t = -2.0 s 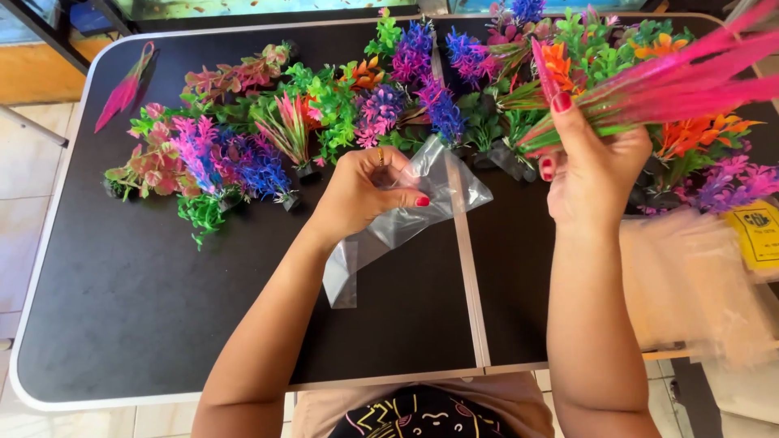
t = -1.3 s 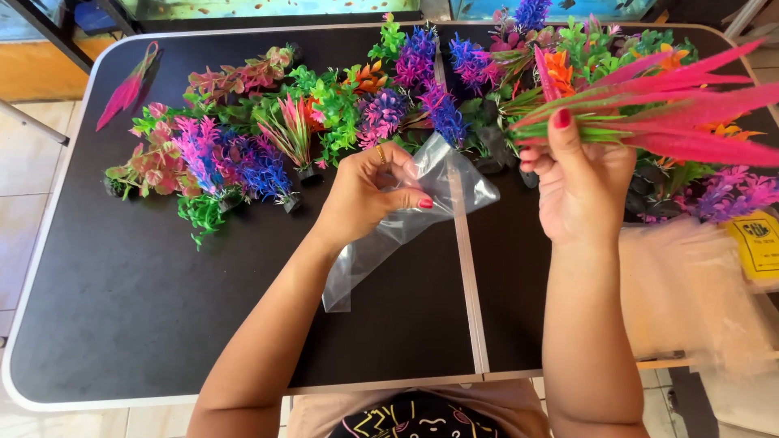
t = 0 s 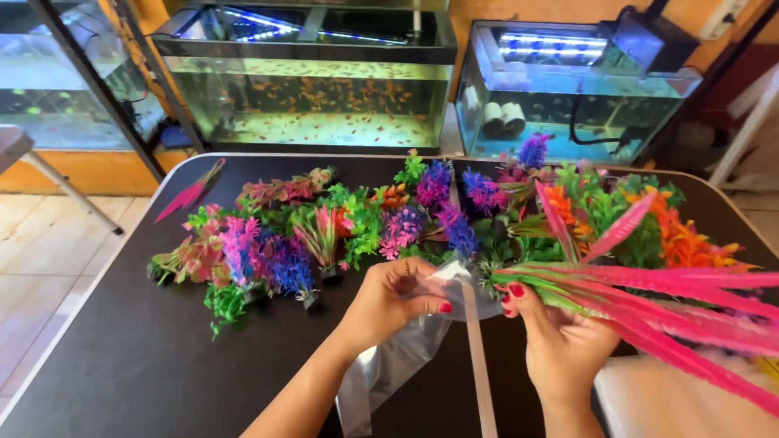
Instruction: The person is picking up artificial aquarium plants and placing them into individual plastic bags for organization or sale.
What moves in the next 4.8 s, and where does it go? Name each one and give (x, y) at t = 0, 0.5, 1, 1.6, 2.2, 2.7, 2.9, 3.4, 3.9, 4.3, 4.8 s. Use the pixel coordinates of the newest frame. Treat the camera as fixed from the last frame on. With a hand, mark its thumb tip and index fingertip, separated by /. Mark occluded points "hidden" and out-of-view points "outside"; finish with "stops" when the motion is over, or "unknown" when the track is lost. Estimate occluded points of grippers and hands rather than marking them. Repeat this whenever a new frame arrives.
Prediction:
pink and green long-leaf plastic plant: (627, 304) (615, 256) (593, 248) (546, 238) (518, 259) (505, 264) (494, 274) (474, 293) (472, 299) (473, 303) (478, 309)
clear plastic bag: (408, 341) (413, 344) (414, 344) (417, 351) (424, 355) (430, 357) (433, 358) (442, 351) (451, 342) (462, 326) (480, 299)
left hand: (448, 306)/(445, 285) (454, 309)/(456, 296) (461, 316)/(459, 301) (468, 311)/(464, 288) (480, 302)/(474, 285) (483, 301)/(477, 285) (489, 296)/(481, 276) (491, 289)/(484, 269) (487, 286)/(482, 262) (486, 275)/(481, 255) (496, 246)/(506, 238)
right hand: (518, 284)/(522, 291) (522, 278)/(526, 279) (510, 274)/(545, 254) (470, 285)/(509, 253) (470, 276)/(479, 264) (501, 271)/(514, 266) (479, 287)/(500, 285) (494, 284)/(509, 272) (495, 289)/(503, 274) (503, 273)/(503, 260) (513, 239)/(537, 244)

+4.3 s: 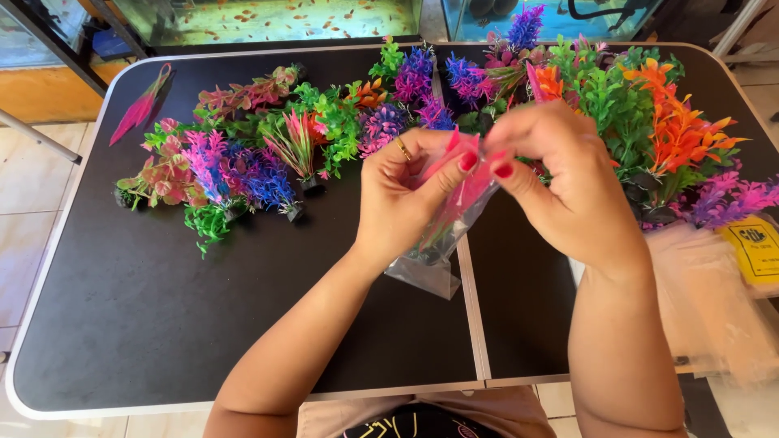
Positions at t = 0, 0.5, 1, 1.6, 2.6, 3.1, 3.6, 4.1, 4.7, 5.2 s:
pink and green long-leaf plastic plant: (456, 195) (459, 202) (476, 183) (404, 224) (306, 261) stops
clear plastic bag: (446, 219) (461, 192) (497, 148) (403, 188) (305, 248) stops
clear plastic bag: hidden hidden hidden hidden hidden hidden hidden hidden (766, 307) (578, 259)
left hand: (470, 164)/(465, 142) (481, 125)/(493, 115) (515, 45)/(515, 36) (392, 41)/(396, 46) (283, 133)/(272, 136) (281, 124)/(270, 125) (267, 130)/(256, 123) (283, 155)/(281, 147) (296, 159)/(296, 151) (472, 301)/(468, 184)
right hand: (489, 159)/(489, 146) (500, 119)/(529, 120) (545, 143)/(566, 51) (424, 242)/(415, 218) (344, 284)/(351, 236) (341, 282)/(343, 261) (449, 284)/(439, 273) (699, 300)/(715, 284) outside (616, 218)/(597, 193)

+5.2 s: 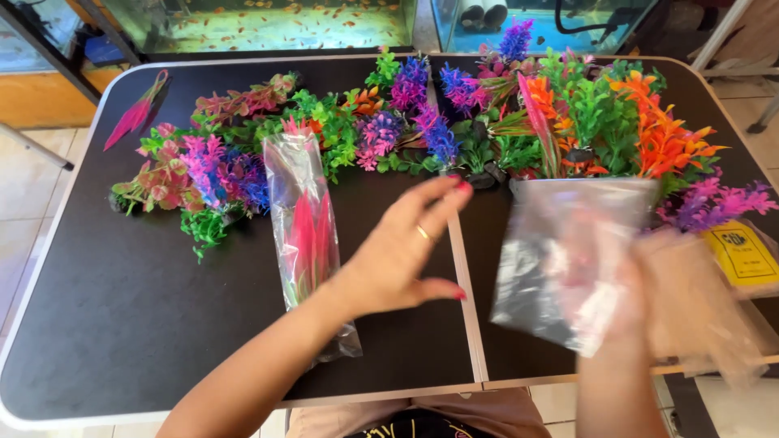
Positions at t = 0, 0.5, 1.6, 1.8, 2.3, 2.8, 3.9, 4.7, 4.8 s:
clear plastic bag: (570, 262) (464, 234) (404, 242) (416, 280) (427, 259) (405, 259) (409, 238) (400, 234) (399, 241)
left hand: (469, 302)/(465, 188) (420, 218)/(423, 215) (299, 200)/(296, 204) (363, 205)/(360, 203) (393, 166)/(401, 158) (422, 205)/(410, 198) (417, 197)/(407, 198) (367, 156)/(362, 152) (357, 147)/(352, 141)
right hand: (605, 222)/(587, 198) (469, 266)/(445, 230) (510, 258)/(510, 237) (455, 287)/(457, 207) (431, 216)/(438, 214) (436, 193)/(432, 186) (406, 255)/(406, 250) (407, 295)/(397, 283) (407, 301)/(403, 291)

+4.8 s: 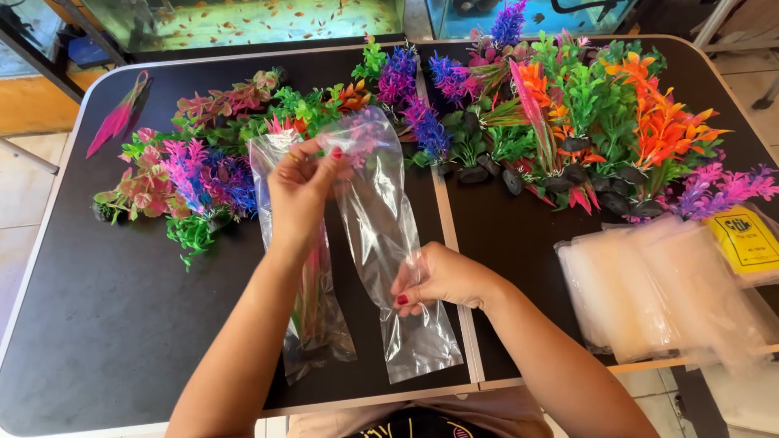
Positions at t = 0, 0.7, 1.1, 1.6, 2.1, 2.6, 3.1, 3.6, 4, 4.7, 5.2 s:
clear plastic bag: (387, 243) (397, 261) (405, 258) (395, 256) (398, 260) (397, 262) (397, 261) (398, 261) (401, 265) (405, 279) (410, 282)
pink and green long-leaf plastic plant: (536, 119) (536, 119) (536, 119) (530, 112) (551, 106) (594, 99) (584, 111) (564, 101) (592, 108) (484, 170) (490, 165)
left hand: (338, 149)/(334, 143) (350, 139)/(354, 145) (401, 202)/(399, 198) (398, 205)/(390, 203) (394, 202)/(394, 202) (392, 205)/(393, 210) (392, 208)/(393, 212) (393, 209)/(394, 211) (396, 210)/(400, 202) (421, 199)/(416, 192) (416, 200)/(411, 194)
right hand: (398, 304)/(395, 293) (402, 244)/(399, 234) (411, 228)/(405, 225) (542, 125)/(538, 122) (547, 140)/(558, 129) (598, 92)/(586, 109) (569, 133)/(579, 107) (563, 141)/(578, 113) (547, 132)/(562, 125) (433, 205)/(451, 201) (450, 185)/(459, 181)

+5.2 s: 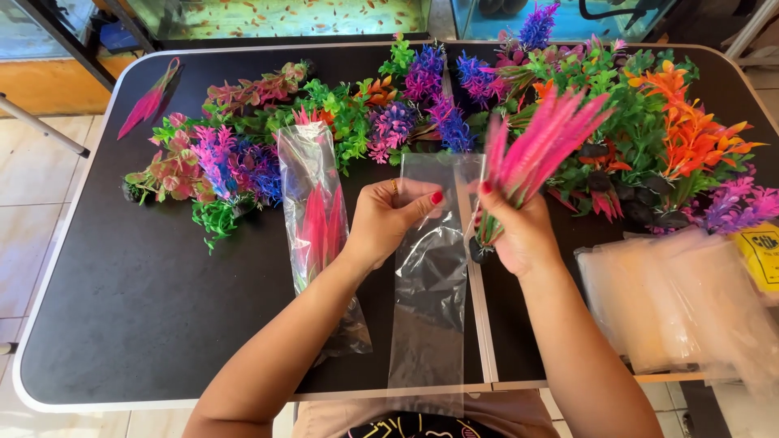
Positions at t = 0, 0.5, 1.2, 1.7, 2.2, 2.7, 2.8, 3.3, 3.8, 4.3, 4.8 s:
clear plastic bag: (432, 277) (422, 286) (416, 294) (413, 296) (417, 300) stops
pink and green long-leaf plastic plant: (526, 164) (619, 141) (666, 121) (611, 101) (633, 180) (622, 185) (603, 172) (569, 121) (512, 133) (460, 145) (452, 161)
left hand: (443, 196)/(438, 190) (454, 216)/(442, 202) (454, 220)/(449, 212) (466, 232)/(444, 226) (466, 235)/(439, 218) (463, 236)/(447, 213) (463, 234)/(448, 215) (457, 233)/(460, 210) (466, 216)/(462, 198) (464, 205)/(454, 199) (467, 202)/(456, 193)
right hand: (478, 183)/(487, 180) (554, 154)/(577, 142) (623, 108)/(627, 105) (530, 154)/(619, 79) (532, 185)/(640, 186) (511, 181)/(638, 202) (497, 187)/(599, 188) (491, 186)/(588, 125) (453, 191)/(492, 146) (476, 168)/(476, 159) (458, 186)/(461, 174)

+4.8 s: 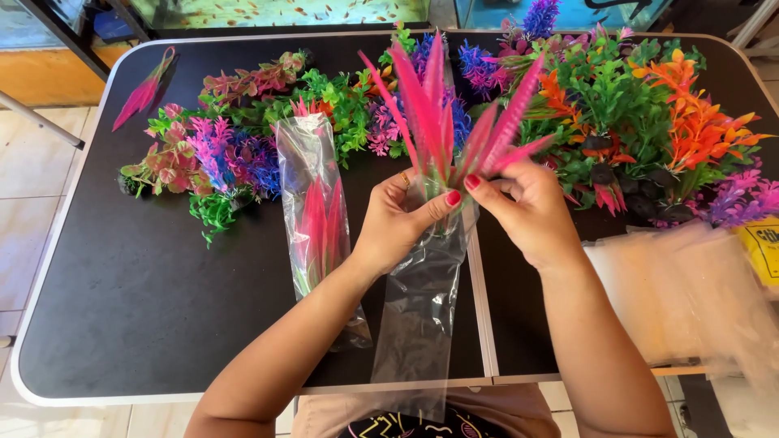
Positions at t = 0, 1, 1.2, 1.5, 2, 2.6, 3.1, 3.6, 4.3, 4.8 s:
clear plastic bag: (421, 292) (421, 283) (419, 282) (420, 272) (432, 268) (441, 240) (449, 221) (471, 205) (487, 154) (442, 146)
pink and green long-leaf plastic plant: (453, 152) (446, 170) (445, 175) (446, 193) (449, 207) (447, 216) (465, 178) (491, 173) (471, 186) (433, 181)
left hand: (468, 194)/(457, 185) (459, 195)/(459, 181) (462, 198)/(462, 178) (480, 189)/(467, 177) (483, 178)/(469, 169) (473, 165)/(473, 150) (477, 147)/(471, 152) (513, 118)/(523, 102) (530, 54)/(534, 30) outside
right hand: (459, 179)/(463, 166) (481, 154)/(485, 106) (473, 167)/(496, 93) (471, 166)/(473, 122) (474, 164)/(480, 153) (474, 177)/(477, 171) (506, 139)/(503, 148) (544, 89)/(552, 99) (518, 153)/(523, 84) (432, 237)/(427, 219)

